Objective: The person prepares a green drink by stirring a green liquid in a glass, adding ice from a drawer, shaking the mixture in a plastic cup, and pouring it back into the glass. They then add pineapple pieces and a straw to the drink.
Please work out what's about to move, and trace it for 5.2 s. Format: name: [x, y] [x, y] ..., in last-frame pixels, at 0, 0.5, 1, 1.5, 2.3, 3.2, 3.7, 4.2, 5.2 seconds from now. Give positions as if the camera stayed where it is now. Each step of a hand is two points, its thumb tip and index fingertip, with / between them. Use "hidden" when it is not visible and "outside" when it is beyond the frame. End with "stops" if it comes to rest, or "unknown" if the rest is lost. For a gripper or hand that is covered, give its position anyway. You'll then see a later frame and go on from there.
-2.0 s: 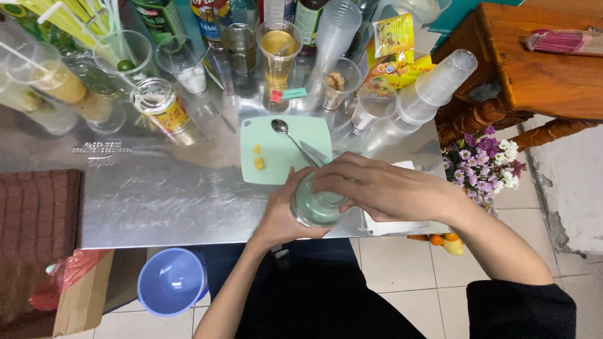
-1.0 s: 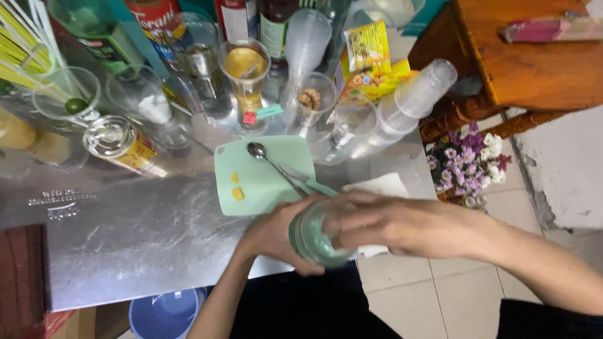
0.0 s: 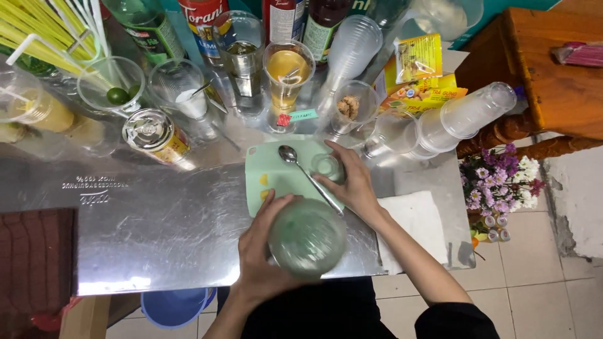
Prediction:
clear shaker body: [301, 243] [360, 284] [321, 216] [329, 210] [315, 212] [272, 224] [281, 231] [294, 236] [313, 233]
clear domed shaker strainer lid: [308, 237] [320, 224] [333, 210] [342, 207] [393, 224] [343, 151] [329, 156] stops
stack of upside-down clear plastic cups: [476, 110] [476, 110] [476, 110] [476, 110] [476, 110] [476, 110] [476, 110] [501, 98] [541, 132]
left hand: [327, 267]/[288, 200] [324, 321]/[343, 296] [358, 233]/[279, 170] [353, 239]/[329, 178] [341, 249]/[323, 178] [300, 243]/[268, 192] [310, 250]/[285, 202] [322, 259]/[300, 208] [340, 268]/[309, 201]
right hand: [314, 179]/[327, 142] [335, 173]/[345, 143] [309, 266]/[360, 161] [318, 245]/[331, 177] [439, 299]/[383, 171] [327, 175]/[362, 129] [391, 167]/[428, 145] [507, 93]/[538, 85] [577, 151]/[537, 124]

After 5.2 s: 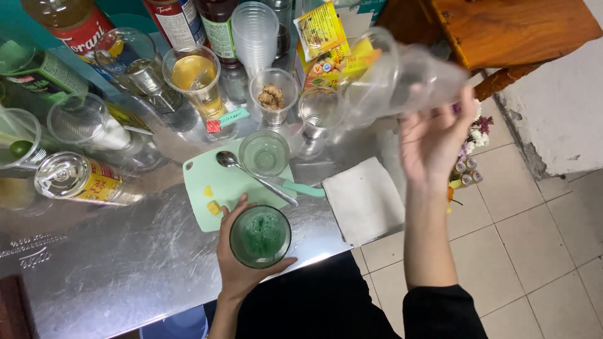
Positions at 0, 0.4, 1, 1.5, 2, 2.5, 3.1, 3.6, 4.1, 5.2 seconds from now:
clear shaker body: [260, 235] [262, 233] [262, 233] [262, 233] [267, 232] [250, 213] [260, 165] [241, 161] [287, 134] [264, 154]
clear plastic serving cup: [382, 75] [272, 146] [208, 136] [139, 191] [105, 218] [188, 247] [227, 224] [229, 233] stops
stack of upside-down clear plastic cups: [424, 81] [318, 142] [385, 74] [326, 105] stops
left hand: [294, 261]/[245, 206] [249, 207]/[223, 191] [181, 172]/[165, 169] [124, 211]/[126, 212] [130, 231]/[114, 237] [218, 277]/[116, 202] [248, 264]/[159, 172] [246, 279]/[155, 177] [246, 285]/[140, 181] [253, 289]/[133, 166]
right hand: [466, 89]/[436, 71] [355, 143]/[340, 125] [393, 71]/[407, 41] [317, 236]/[303, 184] [251, 259]/[270, 207] [266, 226]/[279, 158] [275, 158]/[281, 125] [266, 147]/[264, 125] [345, 100]/[329, 39] [290, 113]/[279, 168]

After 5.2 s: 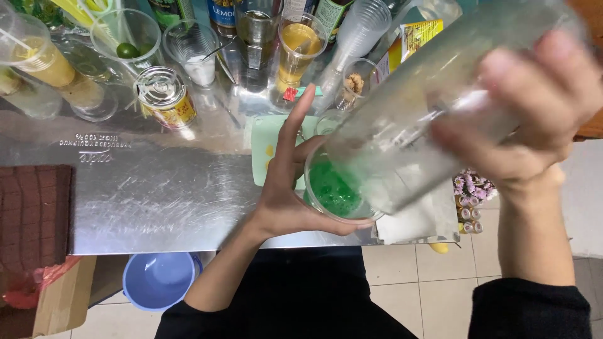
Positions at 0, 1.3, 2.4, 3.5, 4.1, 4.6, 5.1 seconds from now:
clear shaker body: [443, 113] [382, 108] [186, 144] [162, 123] [168, 98] [165, 95] [162, 99]
clear plastic serving cup: [341, 185] [216, 153] stops
long metal spoon: [310, 137] [310, 137] [312, 150] [203, 135] [228, 146] [255, 160] [269, 181]
left hand: [367, 230]/[309, 91] [248, 167]/[151, 114] [212, 157]/[147, 111] [187, 145]/[140, 101] [184, 114]/[174, 100] [199, 111]/[206, 121] [206, 120]/[216, 135]
right hand: [445, 93]/[440, 130] [342, 136]/[387, 84] [327, 180]/[335, 177] [249, 166]/[234, 156] [281, 178]/[275, 173] [306, 190]/[301, 188] [313, 203]/[310, 199]

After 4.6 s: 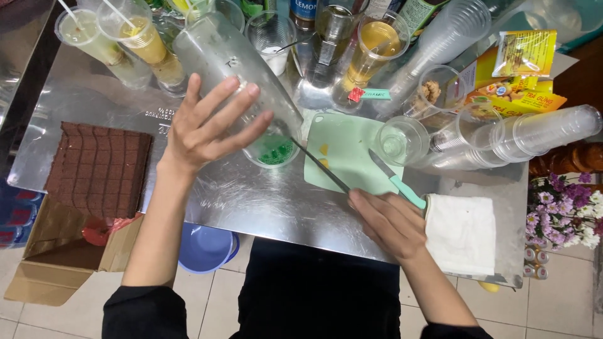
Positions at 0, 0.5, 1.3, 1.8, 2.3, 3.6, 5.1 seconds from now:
clear shaker body: [239, 83] [237, 87] [238, 106] [174, 151] [199, 147] stops
long metal spoon: [313, 160] [322, 182] [288, 130] [189, 133] [198, 129] stops
small yellow pineapple piece: [324, 149] [324, 149] [324, 149] [324, 149] [321, 145] hidden [287, 124]
left hand: [265, 100]/[271, 113] [270, 111]/[279, 127] [259, 119]/[213, 68] [220, 159]/[148, 133] [240, 160]/[169, 130] [268, 167]/[265, 161] [282, 132]/[282, 130]
right hand: [358, 198]/[354, 195] [360, 212]/[358, 207] [351, 158]/[344, 158] [340, 149]/[337, 139] [327, 154]/[327, 142] [277, 110]/[271, 113] [352, 159]/[351, 141]

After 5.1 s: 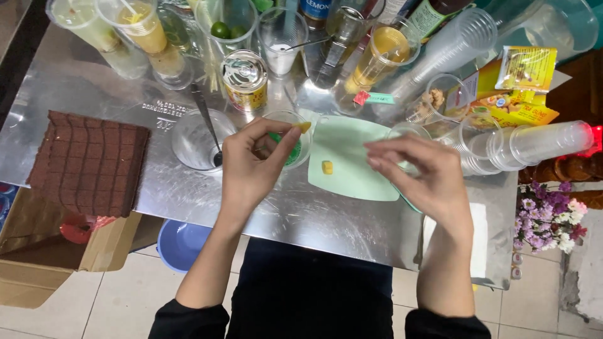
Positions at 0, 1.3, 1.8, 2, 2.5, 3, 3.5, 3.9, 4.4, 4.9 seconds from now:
clear plastic serving cup: [285, 141] [285, 141] [285, 141] [285, 141] [285, 141] [285, 141] [285, 145] [287, 145] [290, 162] [226, 223]
small yellow pineapple piece: [304, 126] [283, 124] [276, 139] [275, 138] [275, 138] [275, 138] [272, 137] hidden hidden hidden
left hand: [296, 134]/[295, 132] [267, 193]/[271, 189] [252, 208]/[257, 202] [254, 208]/[258, 201] [258, 209]/[263, 201] [268, 205]/[258, 187] [298, 183]/[255, 157] [307, 171]/[260, 136] [310, 176]/[275, 149] [266, 241]/[212, 192]
right hand: [366, 164]/[366, 146] [294, 125]/[297, 126] [288, 128]/[293, 132] [287, 127]/[291, 129] [293, 125]/[298, 132] [308, 125]/[308, 113] [320, 70]/[315, 55] outside outside outside

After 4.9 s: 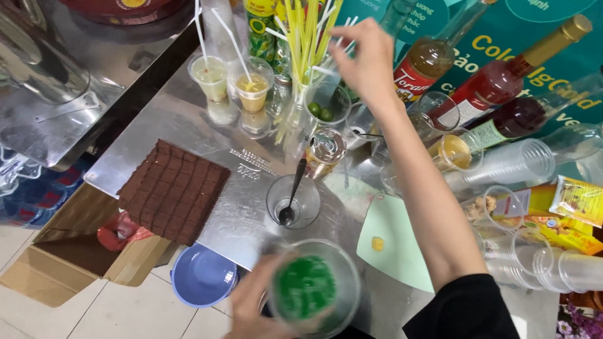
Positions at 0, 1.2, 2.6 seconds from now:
clear plastic serving cup: [312, 287] [250, 180] [189, 112]
yellow drinking straw: hidden [389, 93] [203, 75]
left hand: [331, 310]/[296, 251] [279, 206]/[219, 156] [216, 120]/[175, 107]
right hand: [328, 48]/[326, 34] [492, 38]/[485, 34] [474, 186]/[476, 157]

